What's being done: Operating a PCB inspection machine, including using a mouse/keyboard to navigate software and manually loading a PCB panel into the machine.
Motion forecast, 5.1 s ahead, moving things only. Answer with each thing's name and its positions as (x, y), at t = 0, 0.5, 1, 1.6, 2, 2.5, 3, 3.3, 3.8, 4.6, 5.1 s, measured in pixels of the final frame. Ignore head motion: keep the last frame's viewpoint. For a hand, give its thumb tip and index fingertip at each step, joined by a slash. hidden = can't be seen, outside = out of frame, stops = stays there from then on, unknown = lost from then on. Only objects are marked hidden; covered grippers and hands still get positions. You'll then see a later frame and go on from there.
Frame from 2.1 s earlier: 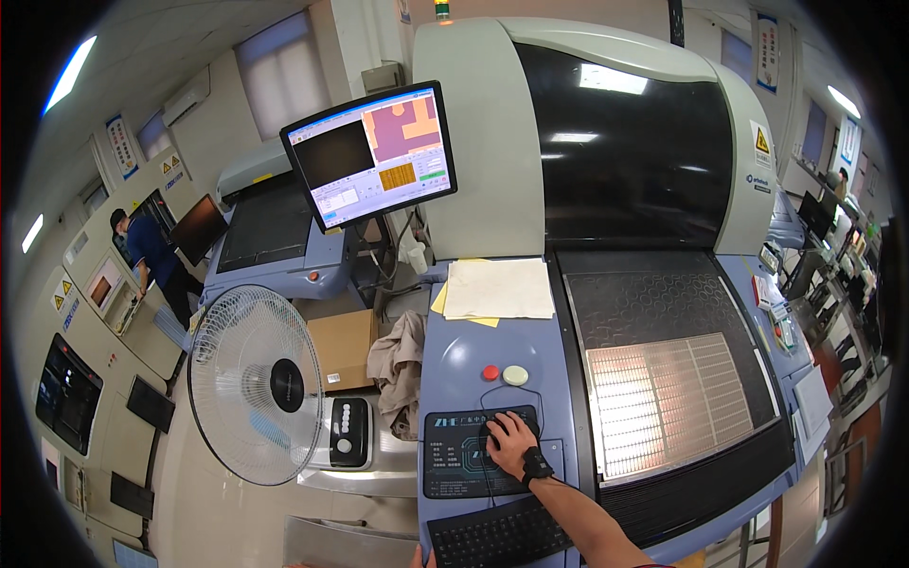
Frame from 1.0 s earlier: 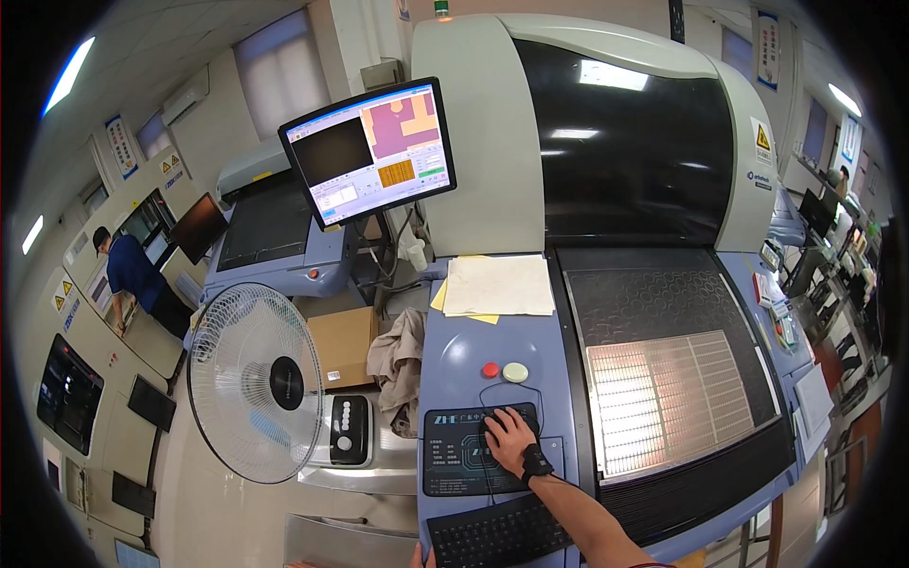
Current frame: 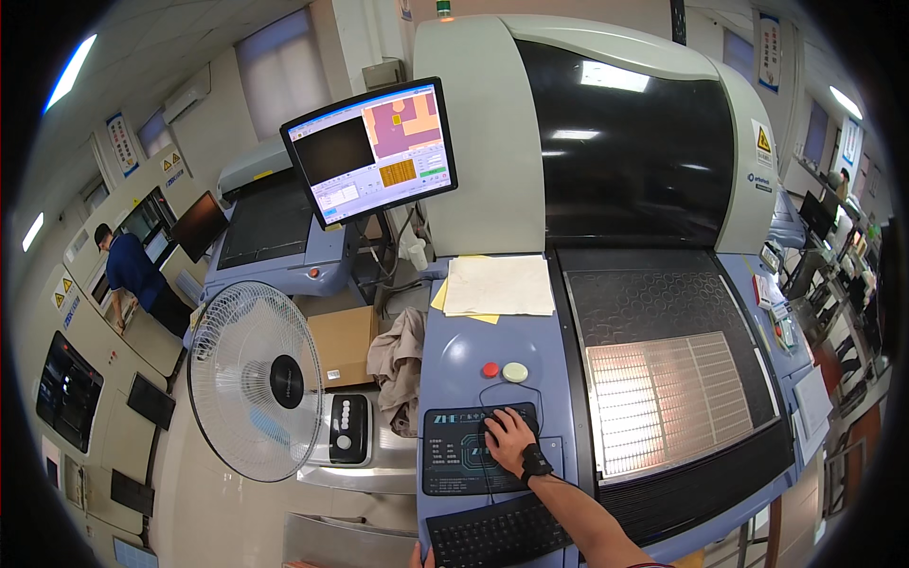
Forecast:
right hand: (489, 433)/(489, 420) (489, 434)/(488, 420) (489, 434)/(488, 420) (488, 433)/(487, 420) (488, 434)/(487, 419) (468, 431)/(471, 415) (468, 426)/(469, 412) (467, 428)/(468, 415) (460, 427)/(459, 413) (480, 434)/(481, 416) (489, 434)/(491, 416)

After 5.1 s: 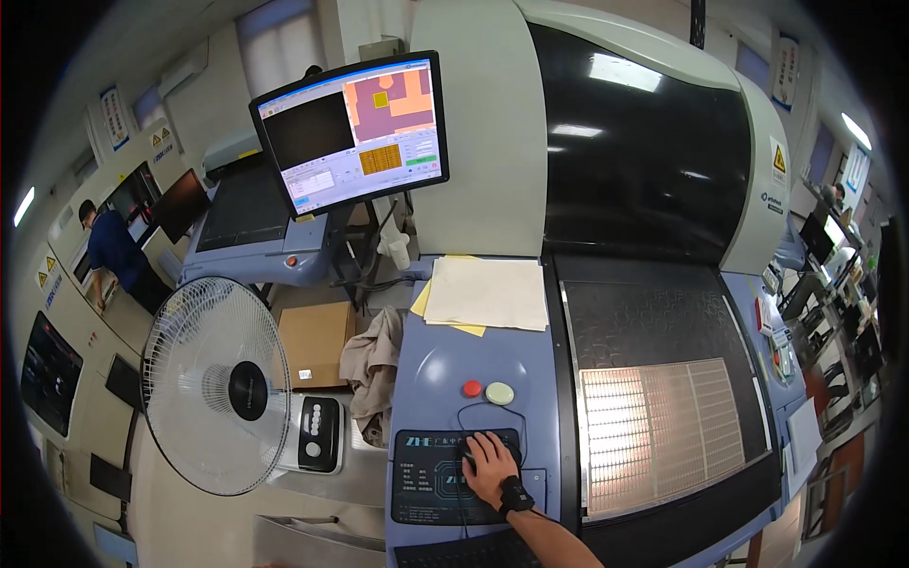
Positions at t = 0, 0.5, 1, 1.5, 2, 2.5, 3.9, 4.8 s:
black wired computer mouse: (479, 450) (481, 451) (479, 450) (478, 449) (476, 447) (471, 447) (434, 431) (476, 455)
right hand: (467, 459)/(471, 439) (468, 457)/(474, 439) (466, 457)/(470, 440) (467, 458)/(468, 444) (466, 456)/(466, 440) (460, 457)/(460, 441) (411, 447)/(415, 426) (465, 465)/(464, 450)

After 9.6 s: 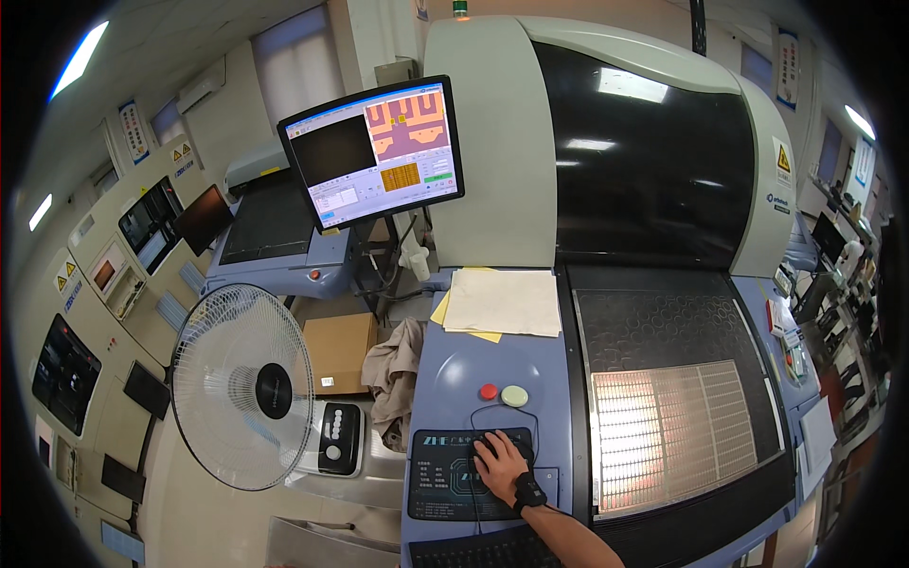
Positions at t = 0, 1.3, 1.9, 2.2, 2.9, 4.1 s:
black wired computer mouse: hidden (485, 447) (493, 449) (493, 449) (492, 448) (504, 437)

